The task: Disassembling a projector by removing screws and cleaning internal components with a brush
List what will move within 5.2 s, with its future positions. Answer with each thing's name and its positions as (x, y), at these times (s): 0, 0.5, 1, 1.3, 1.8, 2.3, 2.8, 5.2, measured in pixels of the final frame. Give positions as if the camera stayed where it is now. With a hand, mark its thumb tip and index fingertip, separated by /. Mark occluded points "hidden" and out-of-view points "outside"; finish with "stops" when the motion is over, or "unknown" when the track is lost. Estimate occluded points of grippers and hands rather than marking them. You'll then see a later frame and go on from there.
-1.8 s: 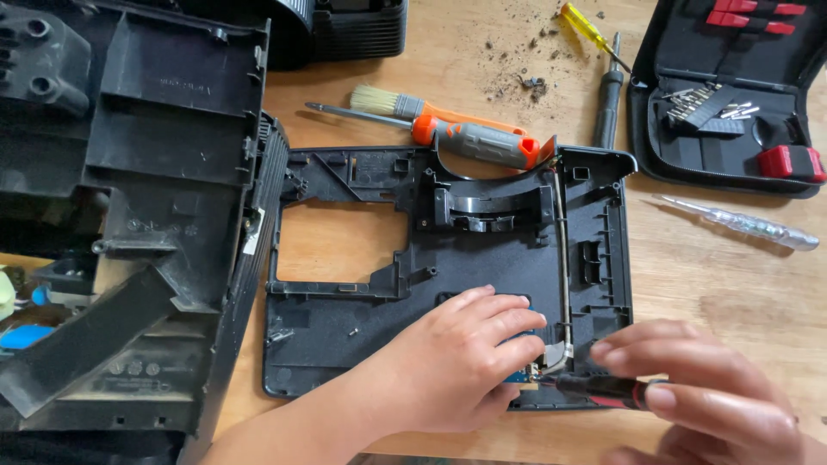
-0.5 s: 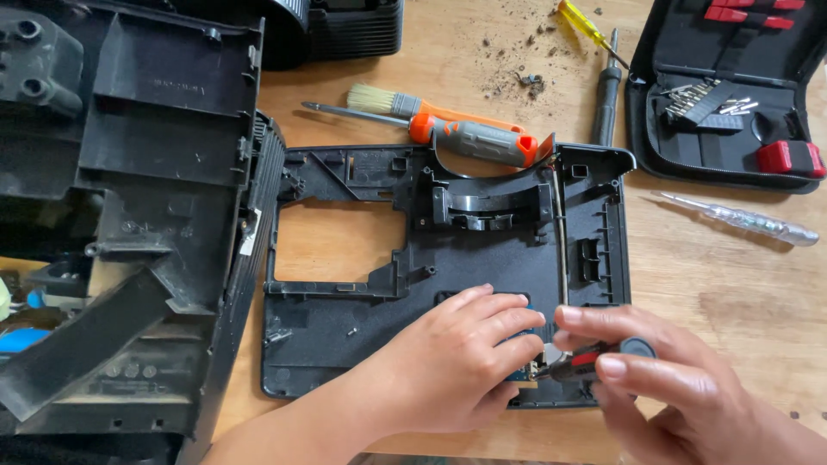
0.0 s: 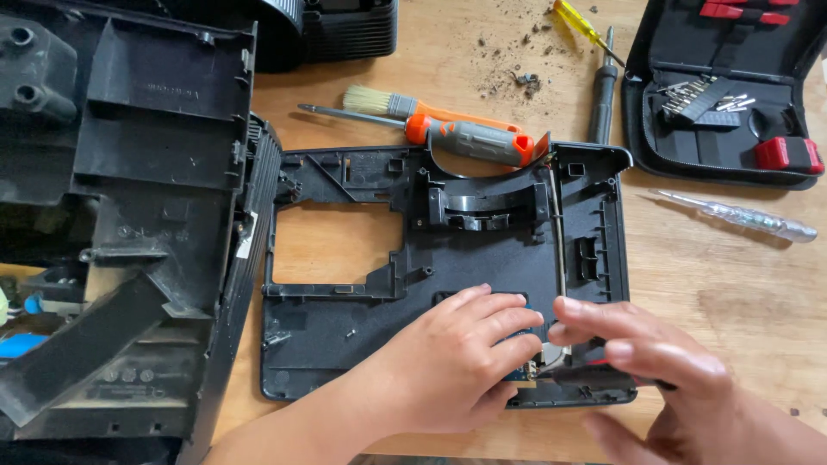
black and red precision screwdriver: (594, 358) (642, 385) (610, 388) (600, 389) (586, 393) (598, 392) (629, 405) hidden
small silver screw: hidden hidden (526, 374) (526, 374) (526, 374) (526, 374) hidden (349, 351)
left hand: (506, 384)/(528, 348) (504, 389)/(532, 351) (451, 387)/(495, 293) (453, 392)/(492, 295) (453, 390)/(492, 294) (452, 387)/(492, 297) (502, 358)/(499, 363) (345, 353)/(345, 349)
right hand: (593, 419)/(608, 352) (619, 398)/(689, 365) (590, 398)/(639, 381) (584, 407)/(628, 385) (579, 417)/(602, 386) (576, 425)/(626, 393) (636, 436)/(646, 429) unknown

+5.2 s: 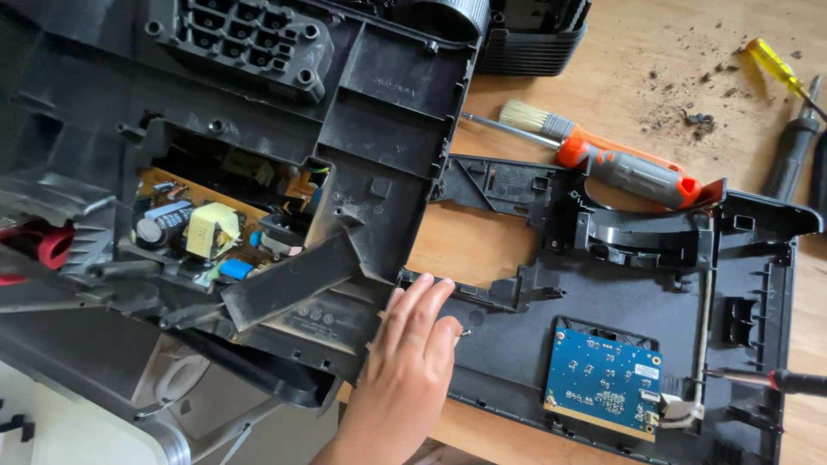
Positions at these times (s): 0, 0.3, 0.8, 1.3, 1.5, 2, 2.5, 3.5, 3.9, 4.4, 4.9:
black and red precision screwdriver: hidden hidden (676, 345) (672, 343) (663, 340) (651, 336) (626, 336) (630, 310) (629, 313) (608, 319) (608, 310)
left hand: (457, 335)/(455, 331) (466, 349)/(473, 346) unknown

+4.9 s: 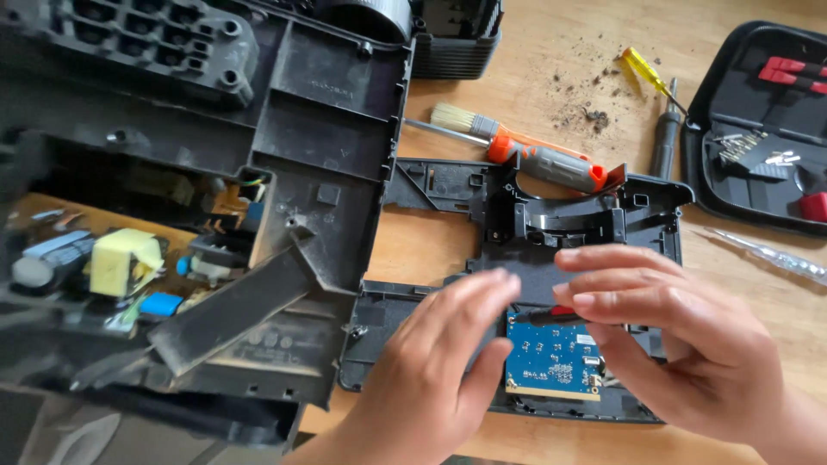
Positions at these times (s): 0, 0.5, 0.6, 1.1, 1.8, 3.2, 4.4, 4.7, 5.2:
black and red precision screwdriver: (558, 315) hidden hidden hidden hidden hidden (647, 313) (645, 301) (644, 366)
left hand: (507, 343)/(513, 287) (585, 330)/(555, 230) (578, 326)/(563, 239) (586, 338)/(565, 250) (581, 340)/(568, 250) (516, 330)/(529, 316) (476, 343)/(469, 344) (441, 337)/(439, 343) (517, 383)/(515, 387)
right hand: (597, 330)/(576, 310) (590, 346)/(570, 304) (587, 354)/(565, 306) (610, 393)/(563, 317) (618, 398)/(566, 320) (610, 354)/(586, 315) (663, 324)/(668, 285) (650, 313)/(657, 273) (650, 389)/(673, 321)

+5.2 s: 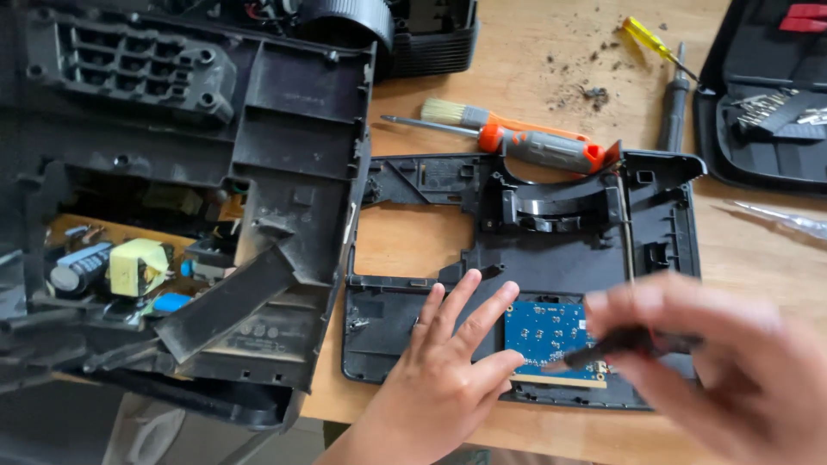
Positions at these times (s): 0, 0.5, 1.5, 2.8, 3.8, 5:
black and red precision screwdriver: (620, 344) (579, 400) (581, 428) (550, 404) (674, 334) hidden
small silver screw: hidden hidden hidden hidden (469, 360) (422, 327)
left hand: (510, 368)/(508, 372) (504, 365)/(506, 369) (503, 364)/(500, 372) (499, 366)/(502, 373) (458, 355)/(464, 352) (426, 353)/(414, 370)
right hand: (632, 368)/(643, 295) (598, 441)/(612, 398) outside/(608, 416) outside/(565, 429) (699, 362)/(732, 315) unknown

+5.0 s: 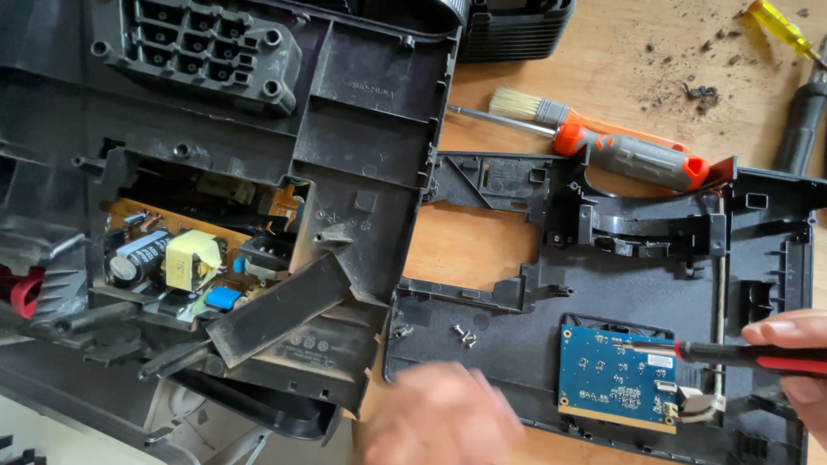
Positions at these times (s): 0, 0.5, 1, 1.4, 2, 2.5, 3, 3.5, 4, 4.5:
black and red precision screwdriver: hidden hidden outside outside outside outside (789, 366) (769, 352) (760, 325) (771, 321)
blue circuit board: (618, 377) (618, 377) (618, 377) (630, 376) (642, 384) (537, 348) (531, 344) (563, 372) (570, 370) (607, 387)

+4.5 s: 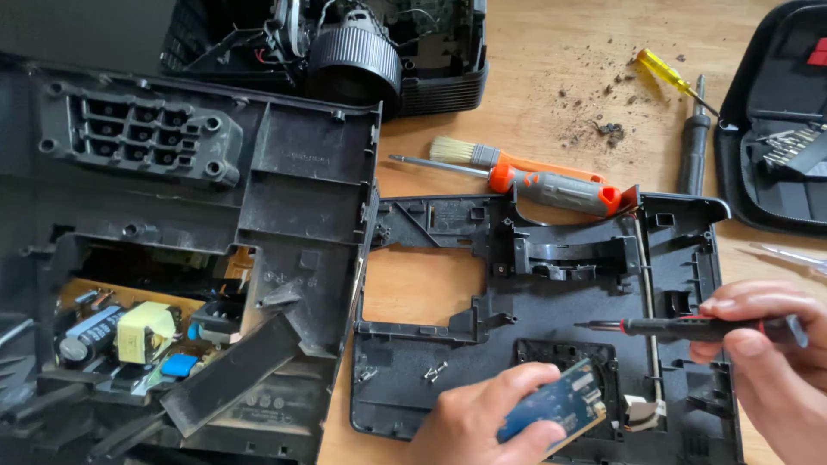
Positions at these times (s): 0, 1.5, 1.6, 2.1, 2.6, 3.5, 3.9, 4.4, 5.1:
black and red precision screwdriver: (691, 328) (547, 260) (546, 261) (523, 260) (487, 264) hidden hidden hidden hidden
blue circuit board: (556, 408) (560, 387) (560, 388) (558, 387) (555, 385) (553, 385) (550, 387) (551, 383) (554, 389)
left hand: (548, 429)/(548, 373) (581, 427)/(568, 425) (582, 430)/(568, 425) (578, 431)/(567, 419) (572, 432)/(567, 420) (573, 434)/(569, 426) (566, 416)/(559, 416) (569, 433)/(564, 430) (580, 450)/(570, 431)
right hand: (744, 336)/(730, 314) (536, 271)/(540, 244) (536, 271)/(540, 244) (535, 283)/(491, 229) (496, 291)/(519, 277) (530, 261)/(578, 267) (556, 281)/(563, 280) (562, 283)/(560, 298) (554, 284)/(569, 279)

